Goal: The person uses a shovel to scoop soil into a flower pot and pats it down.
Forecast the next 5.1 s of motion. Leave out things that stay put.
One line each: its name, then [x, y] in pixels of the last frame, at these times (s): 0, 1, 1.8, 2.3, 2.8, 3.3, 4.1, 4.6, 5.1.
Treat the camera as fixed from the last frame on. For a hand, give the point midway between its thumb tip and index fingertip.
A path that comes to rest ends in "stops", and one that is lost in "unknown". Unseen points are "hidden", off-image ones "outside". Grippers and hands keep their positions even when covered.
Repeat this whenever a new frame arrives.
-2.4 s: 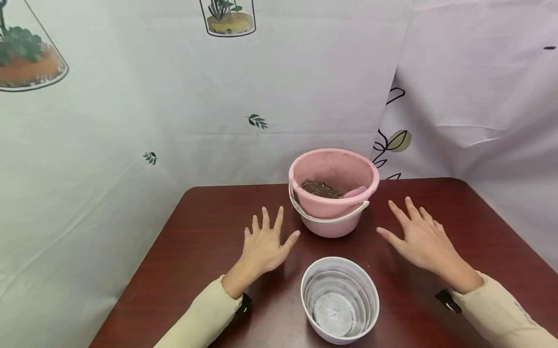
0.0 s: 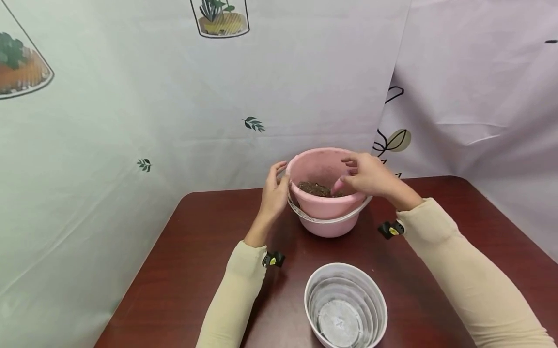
purple shovel with pink handle: [337, 187] [328, 180] [325, 180] [328, 175] [333, 172] [333, 172] [357, 168] stops
white ribbed flower pot: [345, 306] [345, 306] [345, 306] [345, 306] [345, 306] [345, 306] [345, 306] [344, 307] [339, 285]
left hand: [284, 166] [284, 170] [287, 172] [287, 172] [286, 172] [286, 172] [288, 199] [322, 305] [322, 285]
right hand: [338, 168] [336, 160] [323, 171] [330, 161] [341, 156] [342, 156] [371, 153] [375, 154] [376, 156]

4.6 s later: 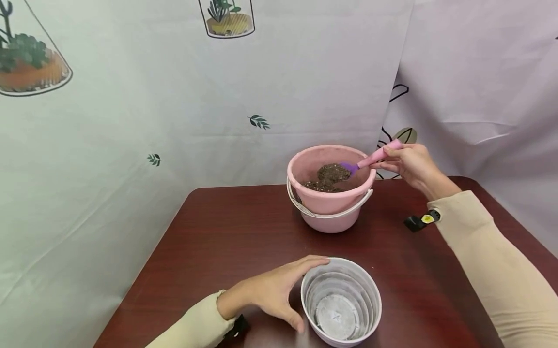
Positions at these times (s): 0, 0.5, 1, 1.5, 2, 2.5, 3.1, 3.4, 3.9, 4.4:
purple shovel with pink handle: [359, 165] [360, 165] [362, 165] [366, 161] [372, 164] [371, 198] [361, 226] [360, 226] [360, 217] [356, 219]
white ribbed flower pot: [341, 302] [337, 280] [333, 253] stops
left hand: [318, 297] [319, 279] [319, 252] stops
right hand: [377, 152] [377, 153] [378, 154] [387, 148] [399, 149] [402, 180] [383, 207] [380, 207] [377, 202] [369, 201]

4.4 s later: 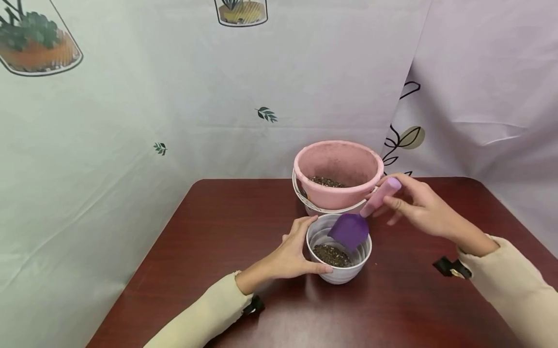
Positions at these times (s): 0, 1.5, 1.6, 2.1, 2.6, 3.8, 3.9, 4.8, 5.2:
purple shovel with pink handle: [364, 214] [339, 165] [339, 166] [335, 170] [331, 172] [336, 168] [338, 167] [360, 161] [375, 165]
left hand: [322, 243] [294, 166] [294, 166] [294, 167] [294, 166] [294, 166] [294, 166] [298, 172] [316, 212]
right hand: [378, 196] [342, 152] [341, 154] [336, 160] [333, 160] [343, 152] [348, 151] [374, 148] [389, 152]

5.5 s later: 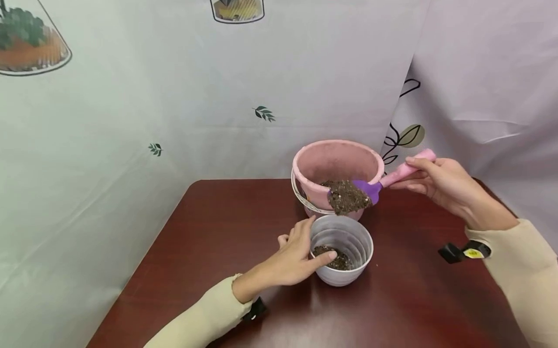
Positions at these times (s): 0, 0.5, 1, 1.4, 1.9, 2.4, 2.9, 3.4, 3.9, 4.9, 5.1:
purple shovel with pink handle: [382, 184] [376, 217] [375, 216] [379, 210] [381, 206] [376, 206] [374, 206] [372, 139] [337, 158] [333, 169] [332, 172]
left hand: [323, 234] [324, 241] [323, 243] [324, 243] [321, 245] [318, 244] [314, 241] [289, 188] [291, 160] stops
right hand: [398, 167] [393, 201] [387, 200] [392, 193] [396, 189] [395, 194] [394, 189] [398, 122] [346, 140] [334, 160] [332, 159]

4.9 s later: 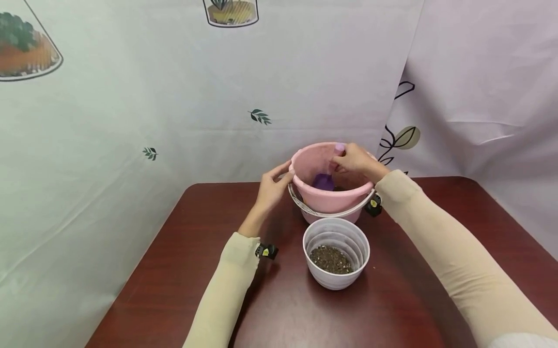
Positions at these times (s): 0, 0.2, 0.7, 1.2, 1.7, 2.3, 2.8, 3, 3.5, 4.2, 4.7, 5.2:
purple shovel with pink handle: [330, 172] [328, 175] [328, 177] [326, 176] [327, 173] [340, 161] [344, 159] [347, 158] [362, 154] [374, 205] stops
left hand: [289, 166] [289, 166] [289, 166] [289, 166] [288, 166] [290, 167] [289, 166] [285, 163] [282, 167] [322, 240] [323, 248] [322, 247]
right hand: [330, 162] [328, 162] [328, 162] [330, 160] [331, 156] [349, 144] [359, 141] [359, 141] [372, 138] [386, 186] stops

